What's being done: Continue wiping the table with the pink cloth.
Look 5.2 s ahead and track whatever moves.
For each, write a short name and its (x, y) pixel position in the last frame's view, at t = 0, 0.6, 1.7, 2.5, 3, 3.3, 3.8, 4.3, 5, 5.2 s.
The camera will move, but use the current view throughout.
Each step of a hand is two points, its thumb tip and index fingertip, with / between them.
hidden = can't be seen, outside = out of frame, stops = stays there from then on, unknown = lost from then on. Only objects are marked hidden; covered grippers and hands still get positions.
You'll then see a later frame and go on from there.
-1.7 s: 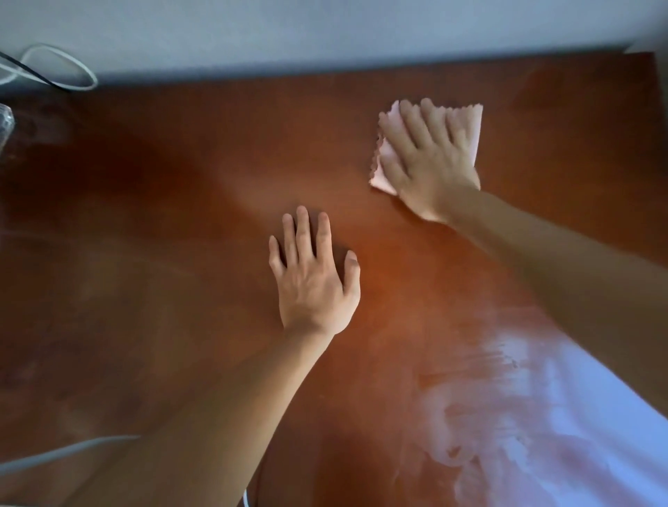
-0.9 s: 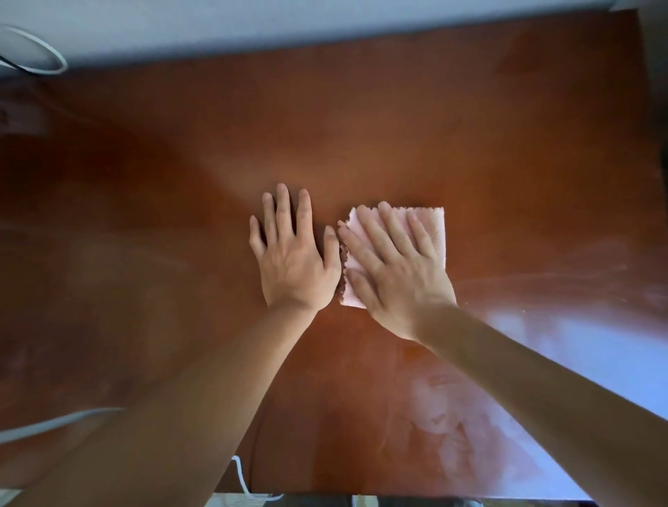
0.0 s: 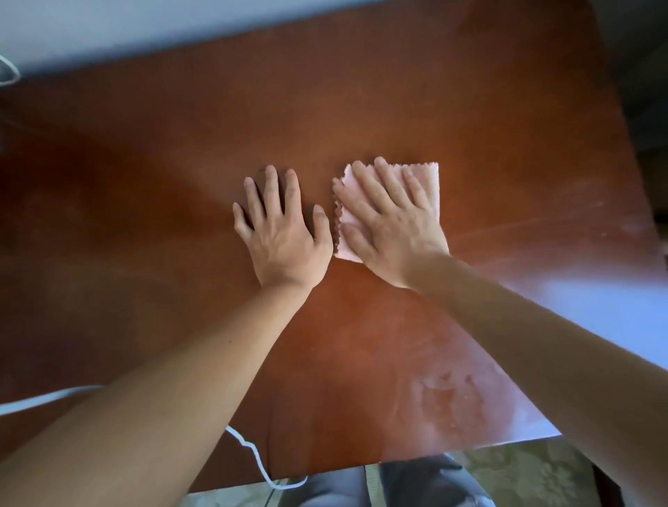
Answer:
pink cloth: (388, 212) (389, 324) (412, 414) (510, 376) (478, 353) (438, 325) (485, 254) (498, 228) (438, 156) (431, 212)
left hand: (312, 208)/(284, 174) (317, 213)/(293, 178) (414, 281)/(422, 245) (412, 279)/(421, 244) (385, 239)/(396, 208) (364, 214)/(373, 180) (364, 212)/(372, 178) (364, 212)/(371, 180) stops
right hand: (349, 223)/(343, 182) (350, 324)/(349, 280) (372, 406)/(378, 358) (469, 356)/(482, 315) (436, 340)/(447, 298) (402, 310)/(420, 270) (444, 239)/(460, 203) (457, 219)/(467, 184) (397, 162)/(398, 127) (396, 227)/(387, 188)

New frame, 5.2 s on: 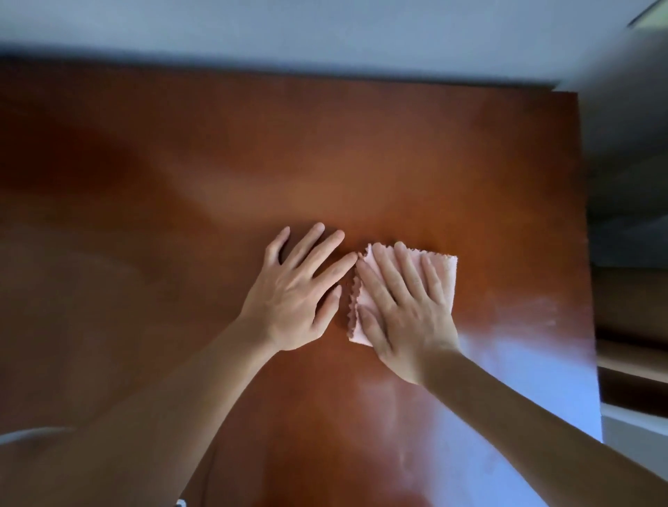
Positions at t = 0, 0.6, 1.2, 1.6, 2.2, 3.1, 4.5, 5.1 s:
pink cloth: (403, 298) (431, 235) (406, 134) (439, 162) (507, 165) (535, 222) (532, 277) (556, 284)
left hand: (334, 283)/(347, 251) (353, 207)/(342, 175) (354, 207)/(336, 176) (353, 207)/(335, 175) (416, 216)/(411, 185) (414, 215)/(409, 183) (417, 306)/(421, 271) (418, 307)/(417, 270)
right hand: (367, 305)/(366, 262) (393, 239)/(387, 204) (372, 134)/(364, 100) (404, 155)/(407, 117) (475, 157)/(479, 120) (499, 220)/(494, 183) (499, 270)/(500, 229) (526, 272)/(530, 233)

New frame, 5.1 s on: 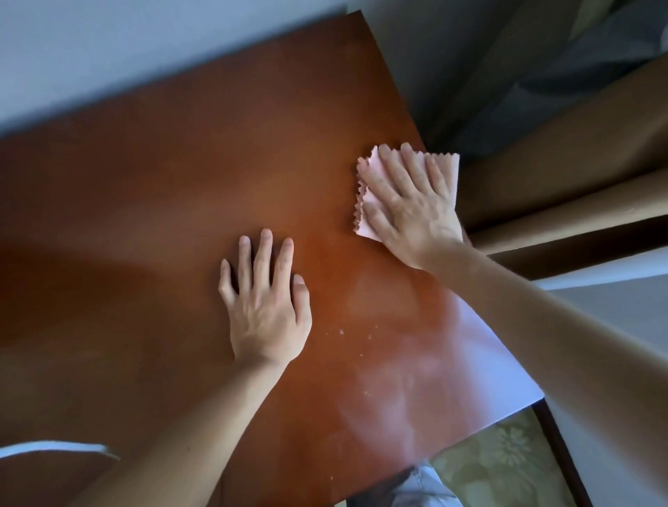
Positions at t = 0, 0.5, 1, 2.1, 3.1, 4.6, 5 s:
pink cloth: (407, 198) (386, 260) (433, 248) (365, 391) (427, 387) (367, 392) (362, 360)
left hand: (290, 275)/(280, 241) (283, 283)/(280, 252) (298, 304)/(284, 266) (294, 310)/(292, 278) (285, 412)/(289, 368) stops
right hand: (372, 199)/(369, 161) (350, 259)/(349, 223) (399, 250)/(404, 208) (328, 388)/(334, 343) (392, 372)/(412, 332) (331, 394)/(324, 358) (325, 367)/(324, 322)

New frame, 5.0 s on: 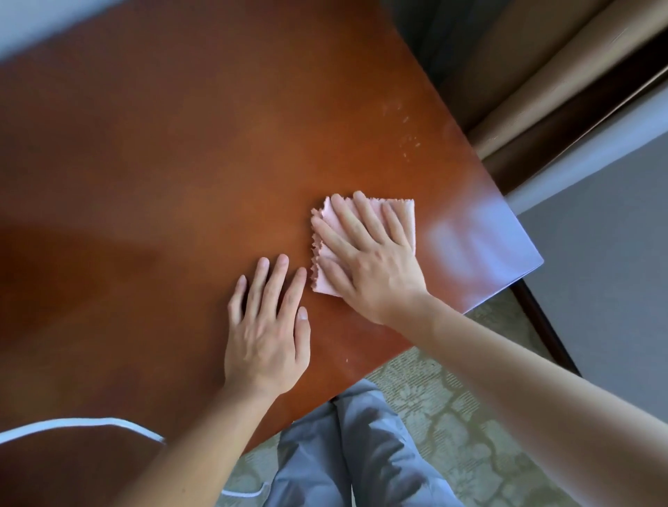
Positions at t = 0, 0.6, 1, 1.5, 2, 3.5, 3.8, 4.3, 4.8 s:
pink cloth: (364, 247) (431, 217) (440, 194) (432, 270) (273, 371) outside outside outside outside
left hand: (296, 307)/(296, 267) (298, 307)/(297, 267) (298, 307)/(296, 266) (297, 304)/(296, 267) (174, 418)/(176, 385) outside outside outside outside
right hand: (328, 256)/(323, 218) (394, 216)/(402, 177) (406, 189)/(417, 151) (396, 267)/(400, 227) (241, 394)/(223, 351) outside outside outside outside

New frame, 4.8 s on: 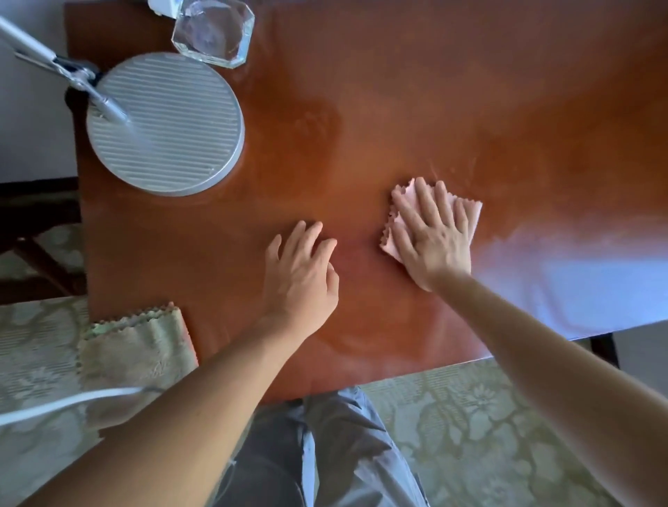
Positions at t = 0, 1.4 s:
pink cloth: (431, 227) (129, 246)
left hand: (324, 266)/(327, 242) (166, 349)/(118, 316)
right hand: (398, 224)/(397, 195) (81, 266)/(73, 229)

